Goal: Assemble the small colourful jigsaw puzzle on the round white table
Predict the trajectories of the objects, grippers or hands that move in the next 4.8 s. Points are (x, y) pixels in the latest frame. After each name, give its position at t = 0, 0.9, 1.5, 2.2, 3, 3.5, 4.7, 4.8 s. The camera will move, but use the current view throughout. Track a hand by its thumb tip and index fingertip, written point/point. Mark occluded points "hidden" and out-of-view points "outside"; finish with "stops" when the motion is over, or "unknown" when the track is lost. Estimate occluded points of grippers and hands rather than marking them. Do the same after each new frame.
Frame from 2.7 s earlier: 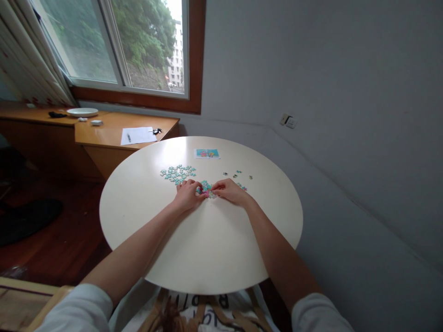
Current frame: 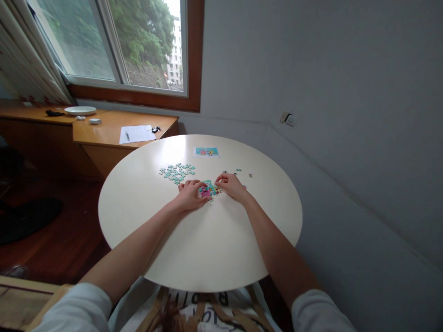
right hand: (215, 184)/(216, 184) (242, 171)/(241, 171) (228, 179)/(225, 175) (225, 179)/(221, 174) (226, 178)/(223, 178) (227, 179)/(226, 176) stops

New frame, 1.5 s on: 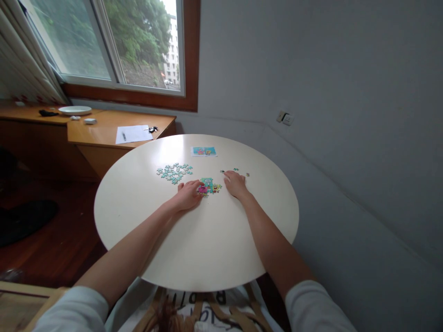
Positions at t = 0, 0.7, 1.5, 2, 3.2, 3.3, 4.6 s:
small dark and teal jigsaw piece: (222, 172) (222, 172) (223, 175) (224, 176) (225, 176) (225, 177) (211, 195)
right hand: (226, 179)/(222, 175) (223, 178)/(219, 173) (224, 178)/(220, 177) (225, 178)/(224, 176) (225, 178)/(226, 177) (225, 178)/(226, 177) (209, 196)/(211, 195)

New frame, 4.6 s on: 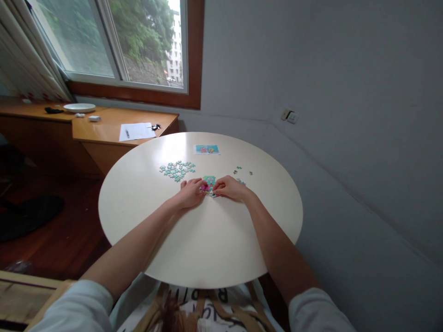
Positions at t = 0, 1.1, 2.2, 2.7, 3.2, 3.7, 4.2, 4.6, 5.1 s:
right hand: (212, 195)/(214, 194) (212, 190)/(213, 190) (218, 189)/(217, 186) (218, 192)/(218, 189) (216, 196)/(218, 193) (216, 195)/(218, 193) (216, 194)/(218, 193) (216, 190)/(217, 191) (221, 192)/(218, 194)

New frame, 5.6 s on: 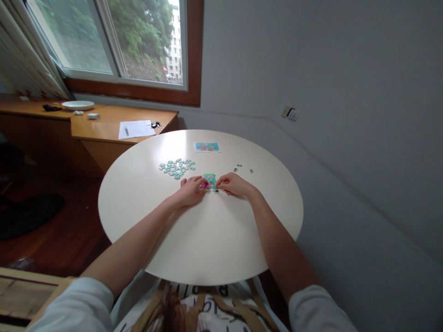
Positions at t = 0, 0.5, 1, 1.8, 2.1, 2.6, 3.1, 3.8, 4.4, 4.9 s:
right hand: (219, 188)/(217, 190) (219, 186)/(217, 189) (220, 181)/(217, 183) (218, 186)/(216, 187) (243, 164)/(239, 161) (242, 176)/(241, 173) (239, 179)/(238, 178) (238, 178)/(238, 179) (237, 179)/(236, 177) (235, 178)/(234, 177)

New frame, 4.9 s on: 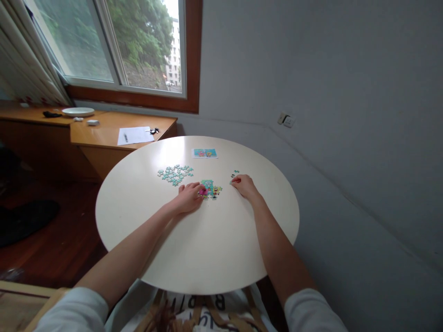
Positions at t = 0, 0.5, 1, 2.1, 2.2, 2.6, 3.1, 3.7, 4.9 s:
small teal jigsaw piece: (232, 183) (214, 183) (208, 194) (208, 194) (208, 194) (208, 194) (208, 194) (209, 196) hidden
left hand: (201, 196)/(206, 190) (201, 196)/(205, 190) (201, 197)/(205, 191) (201, 196)/(205, 190) (201, 196)/(205, 190) (201, 196)/(205, 190) (201, 196)/(205, 190) (201, 195)/(205, 189) (203, 198)/(211, 199)
right hand: (232, 184)/(231, 183) (213, 184)/(212, 186) (209, 196)/(206, 196) (207, 196)/(206, 195) (207, 196)/(206, 195) (210, 194)/(207, 194) (209, 194)/(209, 190) (218, 179)/(222, 180) (244, 170)/(244, 172)

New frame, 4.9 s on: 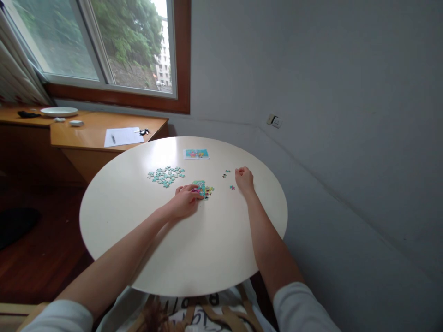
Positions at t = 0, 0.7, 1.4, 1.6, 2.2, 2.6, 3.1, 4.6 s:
small dark multicoloured jigsaw piece: (224, 175) (223, 177) (218, 180) (217, 181) (216, 183) (214, 184) (212, 186) (207, 190)
right hand: (236, 169)/(235, 172) (223, 182)/(219, 183) (220, 183)/(217, 180) (220, 183)/(216, 181) (216, 185)/(214, 184) (214, 185)/(211, 185) (212, 184)/(209, 184) (208, 191)/(207, 190)

